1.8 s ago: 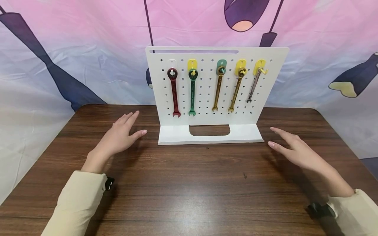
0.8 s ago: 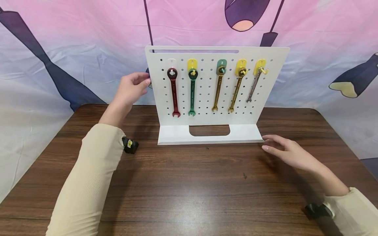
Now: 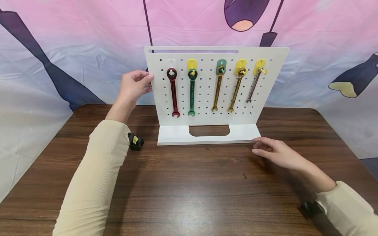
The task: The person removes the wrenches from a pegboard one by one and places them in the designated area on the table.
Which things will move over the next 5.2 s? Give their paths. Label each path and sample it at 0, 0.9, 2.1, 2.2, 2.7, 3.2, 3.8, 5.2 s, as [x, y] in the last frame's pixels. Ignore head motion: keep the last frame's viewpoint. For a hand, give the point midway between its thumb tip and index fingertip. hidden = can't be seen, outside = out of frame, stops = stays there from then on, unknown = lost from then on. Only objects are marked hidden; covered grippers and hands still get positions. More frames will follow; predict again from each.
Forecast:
right hand: [248, 146] [235, 136] [208, 124] [206, 123] [194, 122] [185, 116] [176, 104] [170, 91]

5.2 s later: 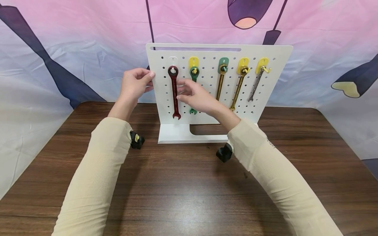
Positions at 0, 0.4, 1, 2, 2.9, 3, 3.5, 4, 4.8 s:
red wrench: [175, 93] [177, 96] [178, 99] [180, 101] [180, 99] [180, 100] [181, 102] [187, 108] [202, 134]
right hand: [171, 89] [173, 92] [173, 95] [174, 95] [174, 92] [174, 92] [176, 95] [182, 102] [196, 125]

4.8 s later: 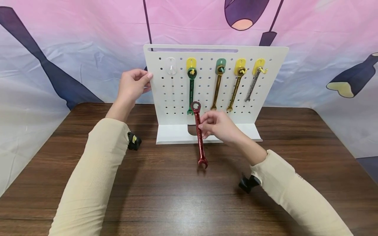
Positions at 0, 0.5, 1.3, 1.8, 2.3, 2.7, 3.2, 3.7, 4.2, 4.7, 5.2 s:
red wrench: [200, 134] [203, 150] [199, 159] [199, 165] [200, 170] [199, 172] stops
right hand: [194, 126] [198, 140] [194, 149] [195, 154] [196, 159] [195, 161] [197, 158] [197, 155] [198, 146] [197, 138] [196, 132]

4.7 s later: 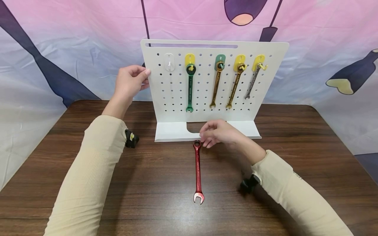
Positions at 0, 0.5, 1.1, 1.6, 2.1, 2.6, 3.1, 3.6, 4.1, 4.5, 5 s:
green wrench: [190, 89] [190, 89] [190, 89] [190, 89] [190, 89] [190, 89] [190, 89] [191, 91] [192, 94] stops
right hand: [196, 136] [195, 130] [194, 117] [193, 108] [190, 98] [188, 91] [187, 88] [188, 88] [187, 90] [188, 92] [189, 95]

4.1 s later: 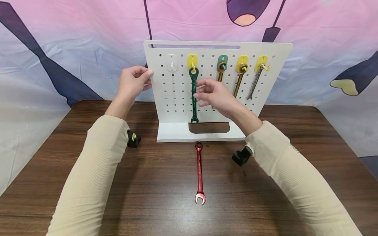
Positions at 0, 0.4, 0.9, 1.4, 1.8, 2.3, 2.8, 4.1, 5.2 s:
green wrench: [194, 94] [195, 96] [195, 97] [196, 98] [195, 100] [195, 100] [194, 98] [205, 114] [215, 147]
right hand: [189, 90] [190, 93] [191, 95] [191, 96] [191, 96] [191, 96] [190, 94] [201, 108] [210, 139]

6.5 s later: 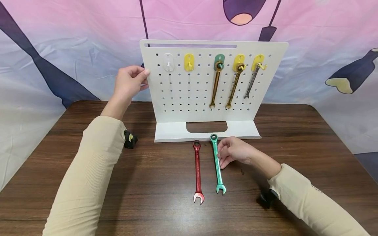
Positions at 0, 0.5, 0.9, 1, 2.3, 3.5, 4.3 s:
right hand: [213, 155] [213, 158] [212, 158] [212, 159] [215, 152] [214, 140] [213, 128]

